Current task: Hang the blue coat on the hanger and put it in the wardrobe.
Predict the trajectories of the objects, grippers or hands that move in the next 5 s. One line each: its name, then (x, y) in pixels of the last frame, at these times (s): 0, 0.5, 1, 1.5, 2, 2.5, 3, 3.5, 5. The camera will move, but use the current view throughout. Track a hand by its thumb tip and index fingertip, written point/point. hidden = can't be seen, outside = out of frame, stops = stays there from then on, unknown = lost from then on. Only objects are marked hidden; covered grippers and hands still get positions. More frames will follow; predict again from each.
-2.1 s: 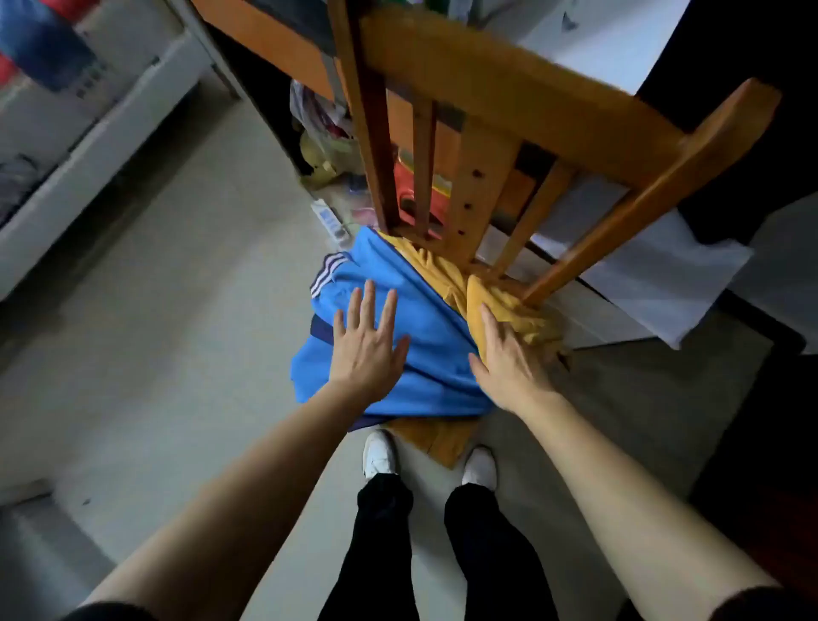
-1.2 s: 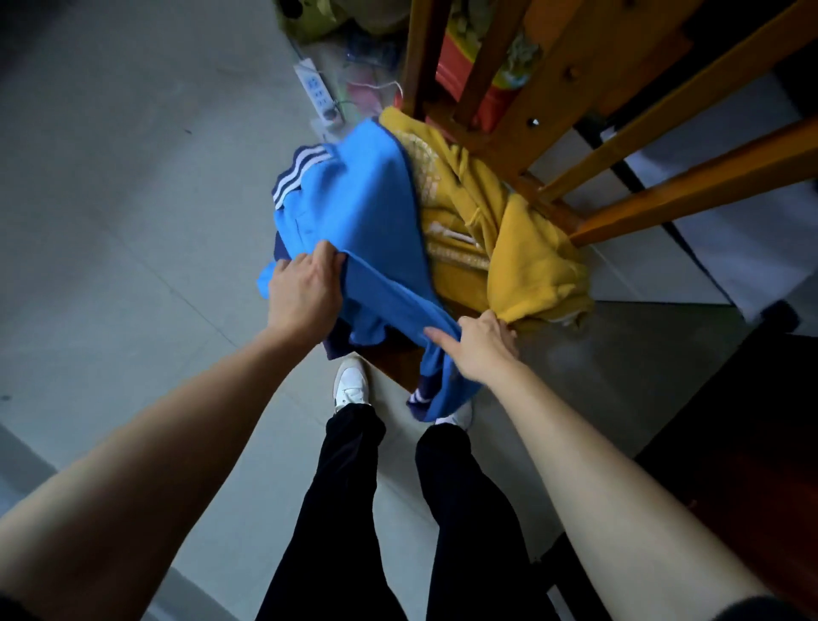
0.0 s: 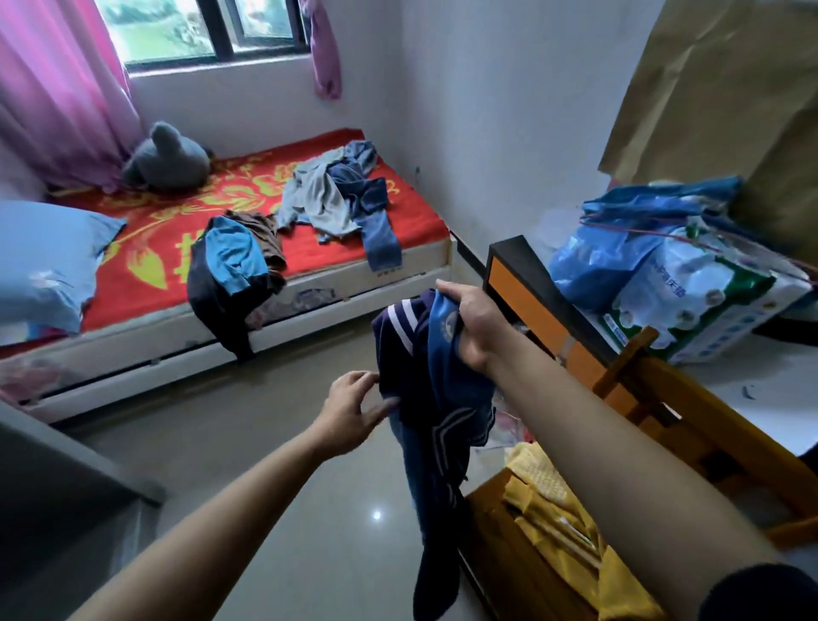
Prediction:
blue coat with striped navy sleeves: (432, 410) (378, 322) (296, 368) (109, 388) outside outside outside outside outside
left hand: (397, 400)/(385, 376) (343, 369)/(350, 371) (183, 249)/(201, 264) (94, 281)/(35, 276) outside outside outside outside outside
right hand: (432, 286)/(416, 298) (415, 190)/(390, 193) (325, 258)/(402, 244) (136, 274)/(115, 270) outside outside outside outside unknown

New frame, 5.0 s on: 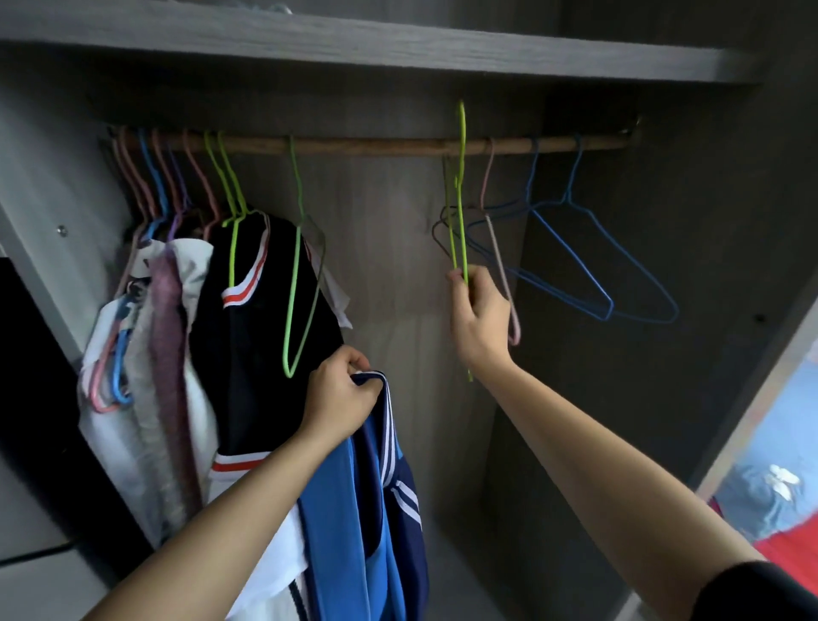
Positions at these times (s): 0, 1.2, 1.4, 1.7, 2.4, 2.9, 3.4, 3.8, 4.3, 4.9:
blue coat with striped navy sleeves: (362, 506) (509, 587) (538, 615) outside outside outside outside outside outside (555, 550)
lime green wire hanger: (460, 243) (627, 505) (686, 565) outside outside outside outside outside (739, 505) (666, 412)
left hand: (372, 382)/(367, 377) (493, 500)/(457, 502) (516, 560)/(497, 550) (543, 452)/(519, 459) (597, 426)/(582, 439) (647, 439)/(657, 437) (701, 522)/(690, 504) (710, 472)/(716, 467) (727, 451)/(657, 441) (642, 374)/(593, 366)
right hand: (456, 276)/(452, 283) (618, 467)/(608, 471) (681, 524)/(663, 528) (722, 582)/(706, 576) outside (703, 545)/(667, 552) (755, 508)/(726, 534) outside/(810, 566) (789, 542)/(814, 533) (683, 566)/(679, 574)

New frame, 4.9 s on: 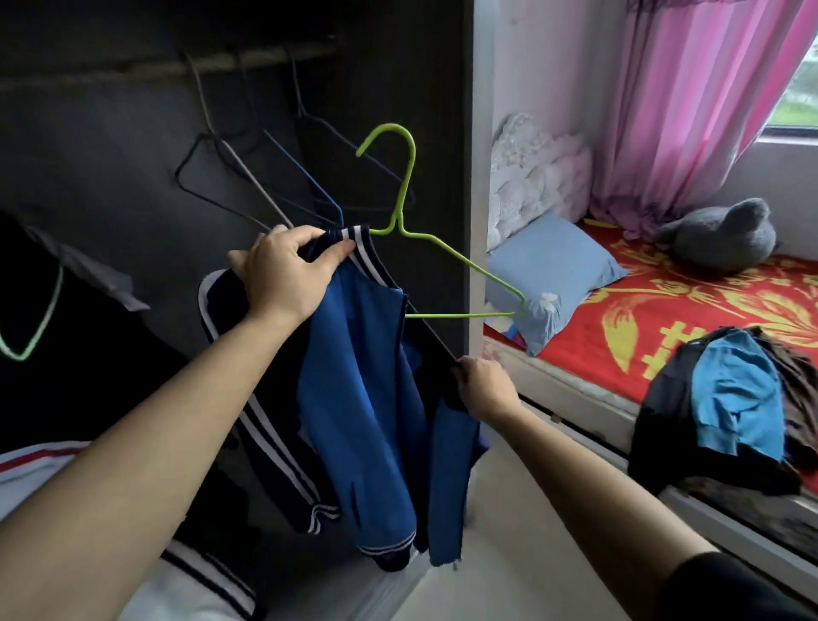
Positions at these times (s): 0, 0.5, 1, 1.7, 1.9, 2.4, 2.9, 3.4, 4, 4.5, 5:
blue coat with striped navy sleeves: (358, 397) (403, 418) (439, 419) (423, 392) (419, 383) (393, 379) (376, 388) (362, 378) (281, 328) (262, 325) (265, 341)
lime green wire hanger: (403, 262) (369, 295) (421, 308) (389, 250) (376, 242) (360, 209) (303, 206) (235, 202) (144, 116) (120, 146) (119, 159)
left hand: (352, 232)/(327, 242) (319, 273)/(309, 268) (380, 307)/(367, 307) (344, 256)/(345, 264) (329, 248)/(331, 253) (311, 224)/(310, 230) (242, 212)/(249, 225) (190, 219)/(205, 232) (103, 172)/(80, 136) (75, 182)/(15, 94) (81, 166)/(58, 135)
right hand: (455, 368)/(458, 375) (504, 295)/(503, 308) (480, 252)/(479, 263) (485, 272)/(488, 248) (461, 279)/(478, 242) (428, 220)/(422, 242) (421, 215)/(445, 212) (329, 193)/(370, 214) (204, 118)/(252, 158) (180, 167)/(217, 189) (199, 224)/(233, 246)

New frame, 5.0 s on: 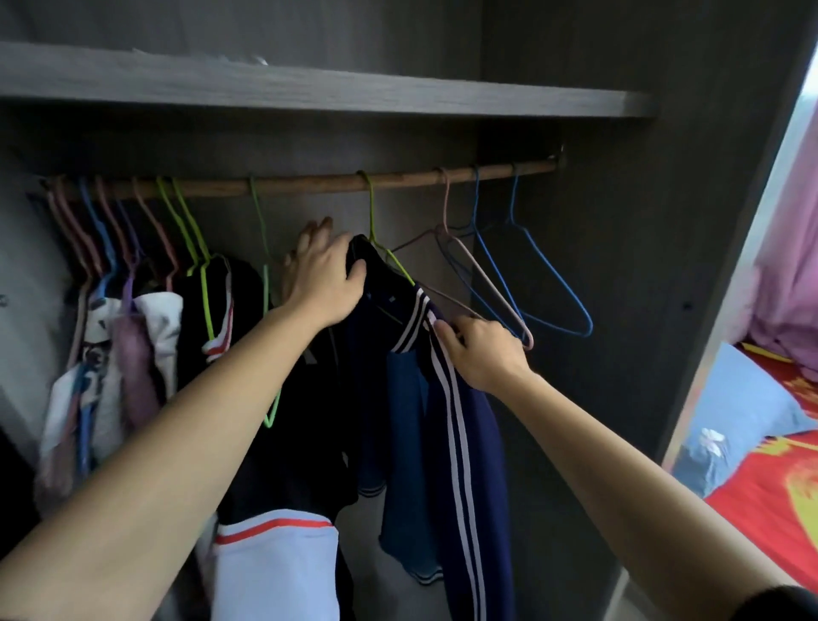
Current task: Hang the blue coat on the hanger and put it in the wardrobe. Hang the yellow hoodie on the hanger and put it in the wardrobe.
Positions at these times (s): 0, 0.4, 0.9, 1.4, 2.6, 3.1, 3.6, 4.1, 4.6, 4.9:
blue coat with striped navy sleeves: (428, 429) (352, 393) stops
left hand: (360, 258)/(346, 230) (450, 373)/(430, 331) outside unknown
right hand: (438, 321)/(452, 342) (546, 424)/(554, 428) outside unknown

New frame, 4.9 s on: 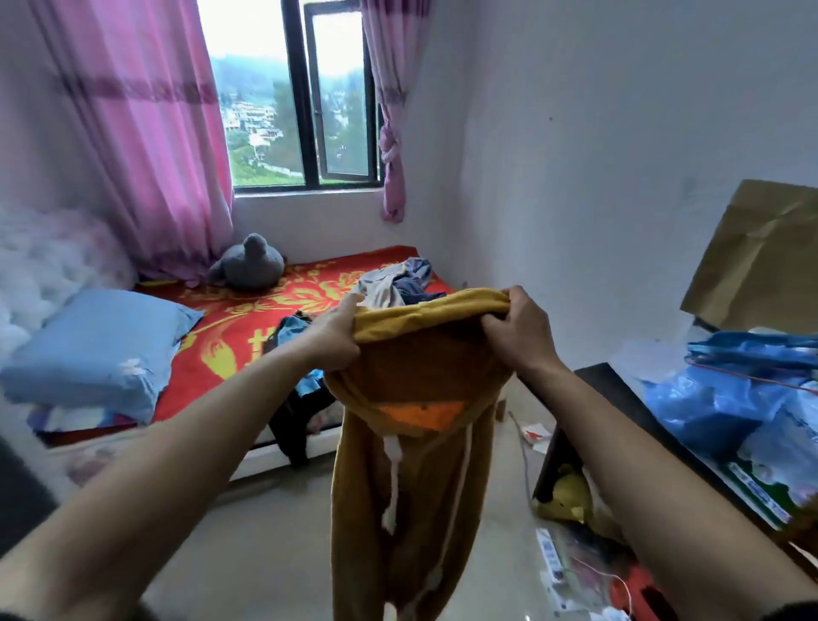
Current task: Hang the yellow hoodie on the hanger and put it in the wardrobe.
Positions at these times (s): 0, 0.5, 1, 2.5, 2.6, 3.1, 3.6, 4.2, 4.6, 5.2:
yellow hoodie: (415, 435) (267, 461) (130, 474) outside outside outside outside (61, 544) (52, 577) (27, 514)
blue wire hanger: outside outside outside outside outside outside outside (48, 368) (127, 389) (85, 414)
left hand: (350, 348)/(363, 294) (188, 410)/(148, 408) (4, 415)/(6, 438) outside outside outside outside outside outside outside
right hand: (480, 314)/(490, 304) (209, 275)/(204, 292) (89, 298)/(97, 308) outside outside outside outside/(24, 403) (30, 332)/(24, 346) (103, 372)/(112, 381) (21, 378)/(28, 389)

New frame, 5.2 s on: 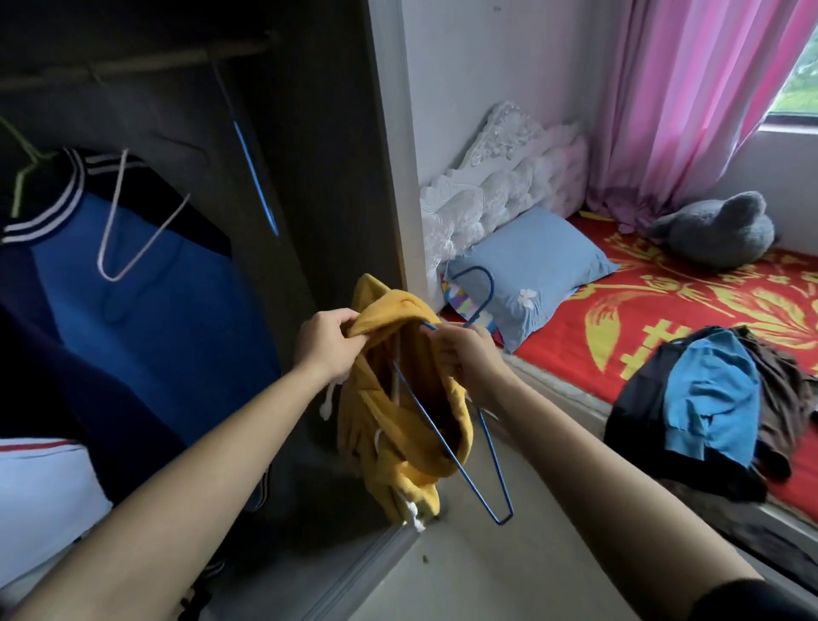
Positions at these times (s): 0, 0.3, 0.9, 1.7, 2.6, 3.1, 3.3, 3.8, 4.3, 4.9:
yellow hoodie: (399, 403) (414, 410) (373, 403) (382, 400) (386, 420) (393, 413) (411, 399) (426, 414) (408, 425) (407, 422)
blue wire hanger: (447, 391) (468, 397) (440, 318) (426, 309) (385, 322) (382, 341) (384, 338) (396, 342) (401, 335) (411, 328)
left hand: (370, 329)/(368, 327) (401, 306)/(401, 299) (371, 272)/(363, 288) (416, 275)/(392, 290) (380, 305)/(373, 324) (389, 334)/(381, 348) (397, 340)/(396, 347) (402, 353)/(412, 344) (392, 337)/(401, 335) (374, 314)/(371, 325)
right hand: (425, 330)/(425, 341) (427, 324)/(425, 347) (475, 288)/(464, 304) (464, 343)/(515, 306) (524, 309)/(520, 325) (474, 260)/(457, 248) (461, 230)/(457, 208) (458, 223)/(455, 235) (429, 331)/(418, 340) (438, 331)/(443, 337)

